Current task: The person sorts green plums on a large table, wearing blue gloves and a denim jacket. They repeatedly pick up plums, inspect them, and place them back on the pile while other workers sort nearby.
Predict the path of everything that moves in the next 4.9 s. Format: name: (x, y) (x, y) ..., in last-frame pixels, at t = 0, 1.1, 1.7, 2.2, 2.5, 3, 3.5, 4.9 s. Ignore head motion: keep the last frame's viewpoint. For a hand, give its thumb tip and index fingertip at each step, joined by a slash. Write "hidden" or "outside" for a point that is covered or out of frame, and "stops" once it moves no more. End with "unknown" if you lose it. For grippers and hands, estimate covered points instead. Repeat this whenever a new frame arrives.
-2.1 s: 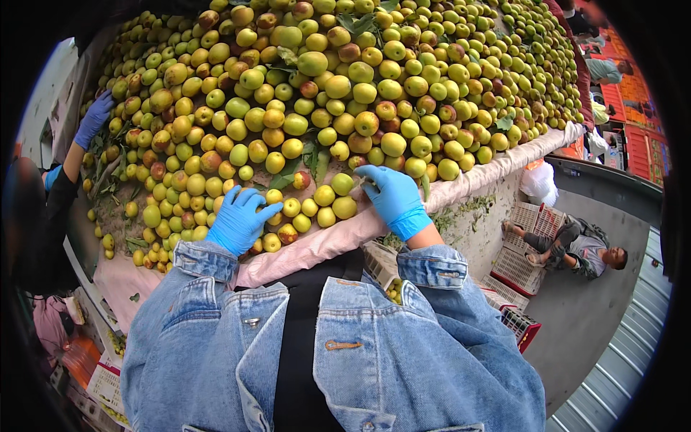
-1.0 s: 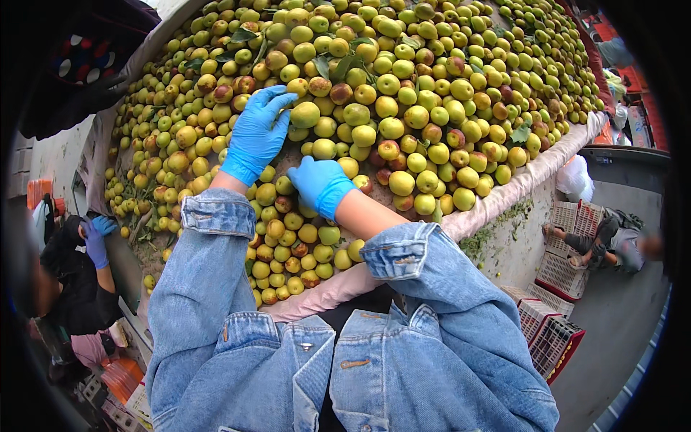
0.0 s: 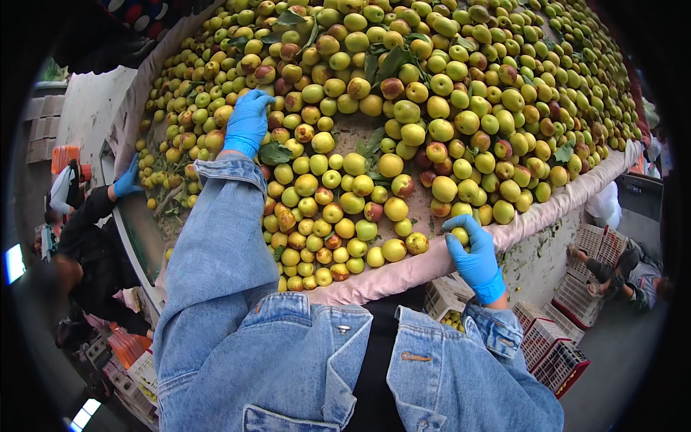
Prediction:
reddish-brown plum: (428, 178) (428, 178) (428, 178) (428, 178) (443, 232) (495, 262) (521, 253) hidden
left hand: (264, 106)/(269, 98) (265, 151)/(267, 132) (325, 188)/(312, 194) (371, 124)/(380, 115) (390, 147)/(376, 147) (427, 165)/(422, 159) (416, 176)/(417, 161) (174, 382)/(168, 369)
right hand: (448, 236)/(447, 227) (442, 232)/(439, 223) (437, 207)/(435, 191) (402, 183)/(401, 178) (438, 235)/(426, 218) (495, 267)/(465, 250) (510, 256)/(484, 242) (273, 291)/(235, 276)

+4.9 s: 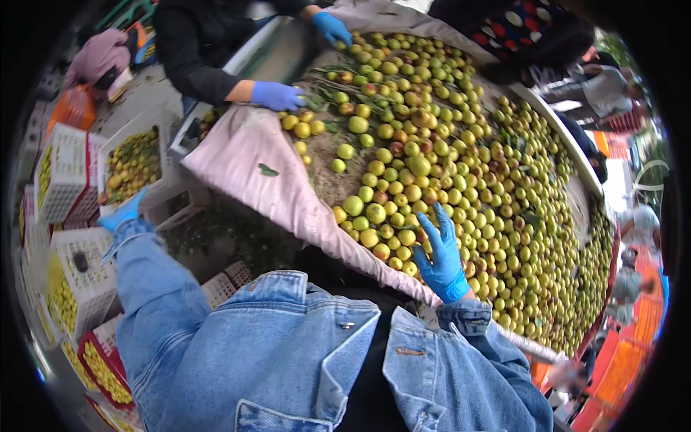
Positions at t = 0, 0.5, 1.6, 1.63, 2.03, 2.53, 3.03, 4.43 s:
left hand: (118, 191)/(129, 173) (309, 160)/(300, 129) (424, 274)/(443, 250) (424, 274)/(443, 252) (400, 247)/(423, 229) (373, 167)/(385, 150) (390, 173)/(404, 145) (389, 174)/(394, 174)
right hand: (413, 250)/(418, 216) (455, 296)/(484, 278) (474, 276)/(494, 246) (470, 281)/(490, 249) (431, 261)/(445, 228) (448, 300)/(455, 290) (460, 275)/(472, 258) (488, 253)/(506, 242)

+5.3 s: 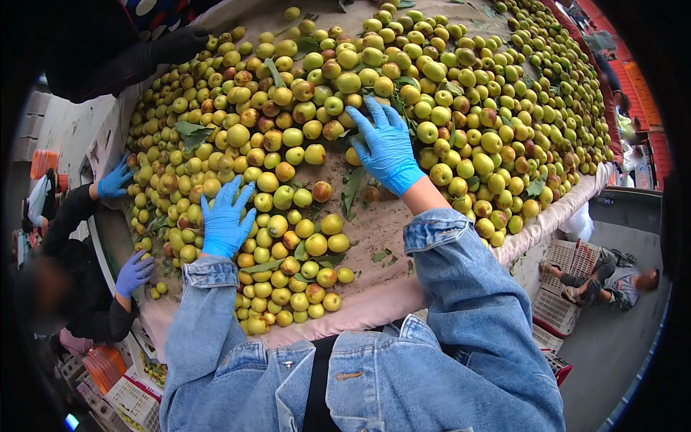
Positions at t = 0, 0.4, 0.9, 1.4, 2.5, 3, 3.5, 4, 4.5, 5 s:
left hand: (255, 215)/(252, 185) (211, 209)/(198, 186) (280, 222)/(284, 197) (201, 208)/(185, 188) (274, 277)/(274, 250) (315, 294)/(318, 264) (284, 297)/(295, 275) (259, 308)/(268, 285) (275, 315)/(282, 289) (213, 297)/(203, 278)
right hand: (351, 147)/(347, 112) (291, 173)/(276, 150) (316, 186)/(293, 147) (310, 234)/(283, 212) (410, 261)/(401, 233) (358, 297)/(339, 268) (392, 271)/(409, 227) (437, 253)/(446, 224) (388, 274)/(388, 237) (373, 294)/(360, 254)

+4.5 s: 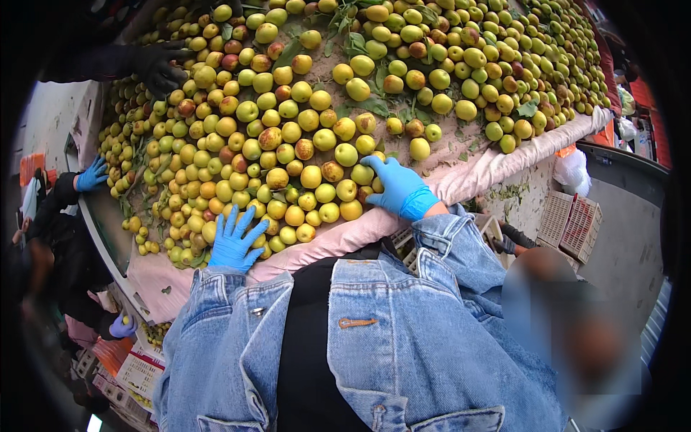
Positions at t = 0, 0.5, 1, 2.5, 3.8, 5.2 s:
left hand: (260, 251)/(265, 222) (195, 238)/(183, 218) (243, 235)/(240, 223) (279, 200)/(276, 175) (42, 274)/(23, 270) (430, 225)/(431, 185)
right hand: (374, 195)/(370, 155) (359, 218)/(343, 176) (256, 220)/(262, 177) (257, 98)/(267, 69) (406, 134)/(408, 124) unknown

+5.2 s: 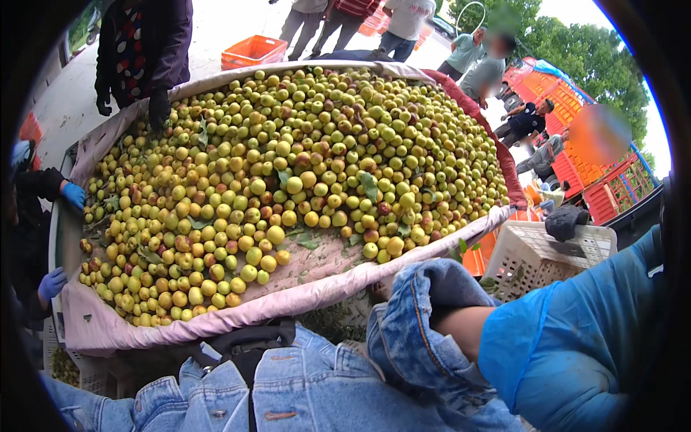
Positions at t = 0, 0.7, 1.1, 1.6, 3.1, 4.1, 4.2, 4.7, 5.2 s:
left hand: (287, 299)/(289, 268) (143, 277)/(144, 245) (252, 272)/(257, 242) (175, 232)/(174, 209) (185, 320)/(189, 303) (166, 233)/(173, 215) (151, 233)/(156, 214) (183, 271)/(190, 245) (148, 274)/(151, 254)
right hand: (535, 326)/(582, 319) (339, 235)/(341, 223) (305, 243)/(297, 212) (279, 258)/(265, 231) (241, 302)/(209, 274) (211, 220)/(209, 191) (216, 197)/(222, 167) (223, 221)/(219, 194) (220, 300)/(196, 280)

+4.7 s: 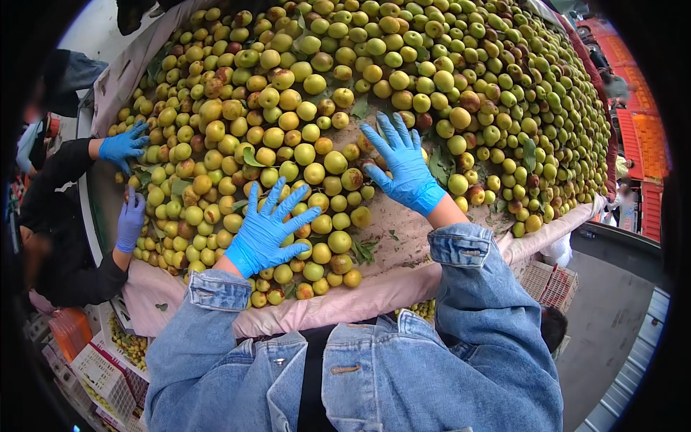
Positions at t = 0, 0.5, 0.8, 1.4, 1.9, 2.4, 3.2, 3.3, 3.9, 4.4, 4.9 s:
left hand: (299, 237)/(306, 201) (239, 238)/(243, 214) (282, 292)/(288, 283) (256, 287)/(257, 275) (111, 356)/(109, 358) (270, 288)/(272, 261) (206, 202)/(208, 183) (218, 196)/(222, 177) (213, 237)/(211, 224) (124, 379)/(128, 370) (180, 251)/(170, 240)
right hand: (359, 170)/(354, 131) (351, 271)/(323, 251) (339, 282)/(309, 277) (310, 218)/(282, 198) (349, 245)/(321, 230) (246, 249)/(223, 242) (348, 178)/(349, 144) (360, 179)/(360, 146) (349, 220)/(334, 202) (360, 221)/(351, 186) (293, 243)/(277, 202)

